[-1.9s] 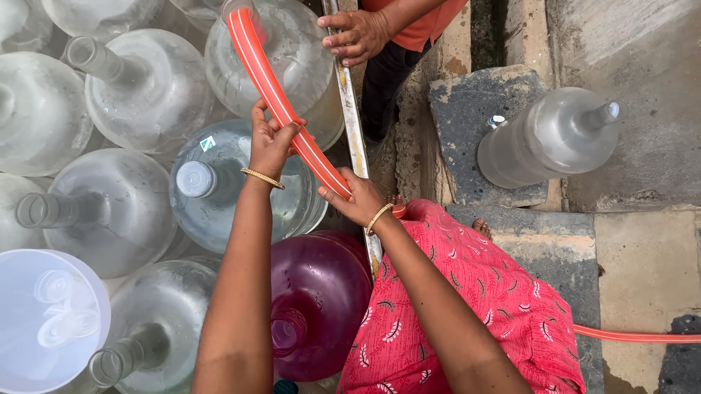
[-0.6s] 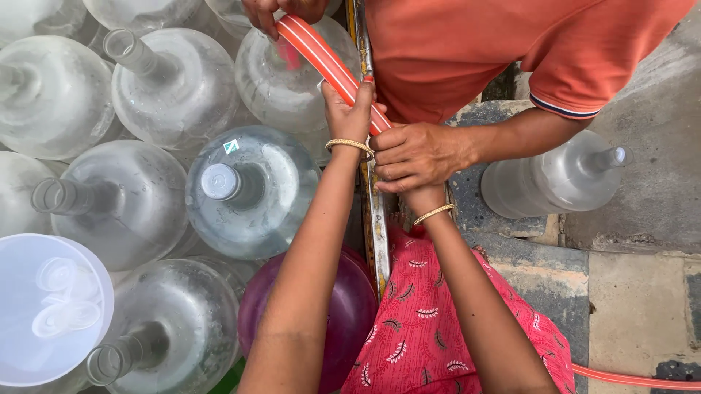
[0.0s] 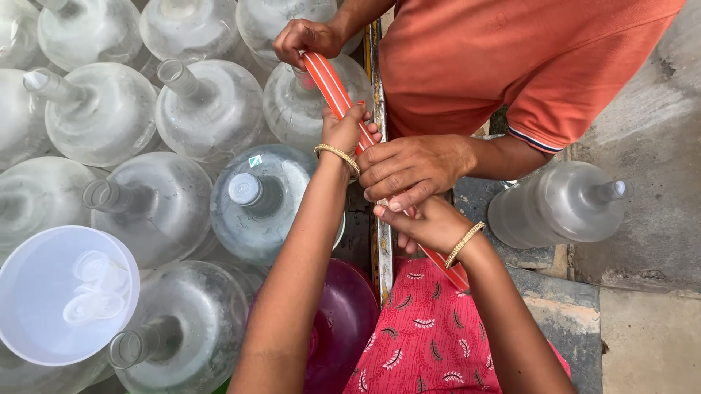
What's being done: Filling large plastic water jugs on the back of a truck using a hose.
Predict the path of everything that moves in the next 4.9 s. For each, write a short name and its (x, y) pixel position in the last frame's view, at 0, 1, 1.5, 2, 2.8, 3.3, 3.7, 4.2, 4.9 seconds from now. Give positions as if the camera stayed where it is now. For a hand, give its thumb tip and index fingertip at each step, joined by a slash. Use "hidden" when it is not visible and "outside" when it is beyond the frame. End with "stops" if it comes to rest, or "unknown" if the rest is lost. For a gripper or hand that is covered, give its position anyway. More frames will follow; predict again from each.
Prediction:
orange hose with white stripes: (366, 142) (321, 214) (320, 220) (319, 216) (317, 215) stops
left hand: (362, 103)/(351, 103) (321, 145)/(289, 111) (318, 151)/(295, 126) (319, 150)/(308, 141) (318, 157)/(286, 118) stops
right hand: (379, 210)/(385, 209) (324, 226)/(314, 231) (321, 229)/(314, 233) stops

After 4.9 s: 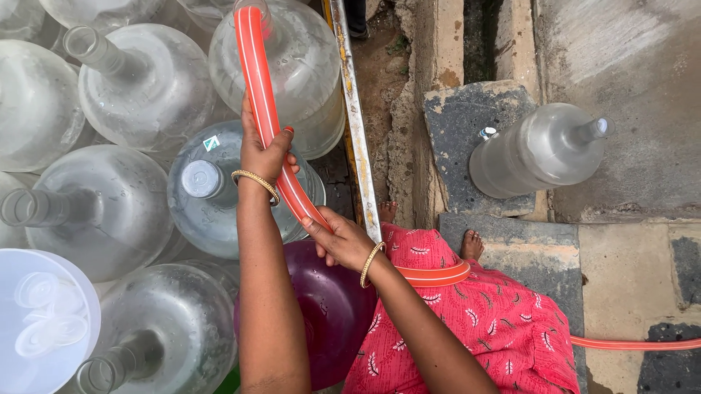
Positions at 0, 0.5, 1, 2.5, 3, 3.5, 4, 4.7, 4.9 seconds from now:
orange hose with white stripes: (296, 197) (298, 200) (301, 199) (293, 191) (296, 191) (293, 188) (288, 183) stops
left hand: (288, 135)/(242, 90) (290, 138)/(248, 93) (290, 139)/(248, 98) (287, 138)/(254, 109) (287, 140)/(254, 111) (286, 140)/(253, 110) (285, 134)/(257, 114) (284, 134)/(257, 113) (284, 134)/(253, 109)
right hand: (305, 219)/(304, 219) (307, 221)/(309, 226) (308, 221)/(313, 227) (281, 201)/(285, 201) (283, 197)/(283, 199) (283, 193)/(284, 198) (282, 192)/(283, 190) stops

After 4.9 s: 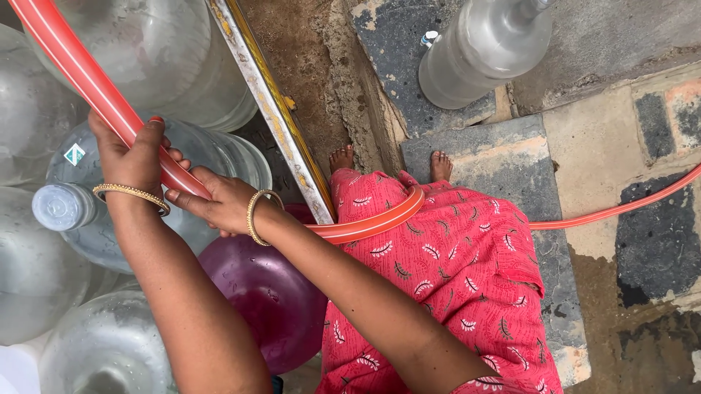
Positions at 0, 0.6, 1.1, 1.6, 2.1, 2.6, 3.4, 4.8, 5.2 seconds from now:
orange hose with white stripes: (182, 180) (181, 179) (182, 180) (182, 180) (186, 180) (188, 181) (185, 173) (207, 171) (210, 169)
left hand: (157, 124)/(107, 103) (158, 125)/(108, 101) (159, 124)/(112, 105) (159, 126)/(115, 103) (166, 129)/(119, 105) (176, 130)/(122, 108) (133, 92)/(95, 82) (174, 118)/(167, 120) (175, 117)/(168, 120)
right hand: (163, 197)/(182, 185) (165, 197)/(183, 188) (165, 197)/(181, 184) (166, 198)/(181, 182) (170, 197)/(181, 183) (172, 198)/(186, 188) (174, 192)/(197, 185) (201, 191)/(223, 173) (205, 189)/(227, 172)

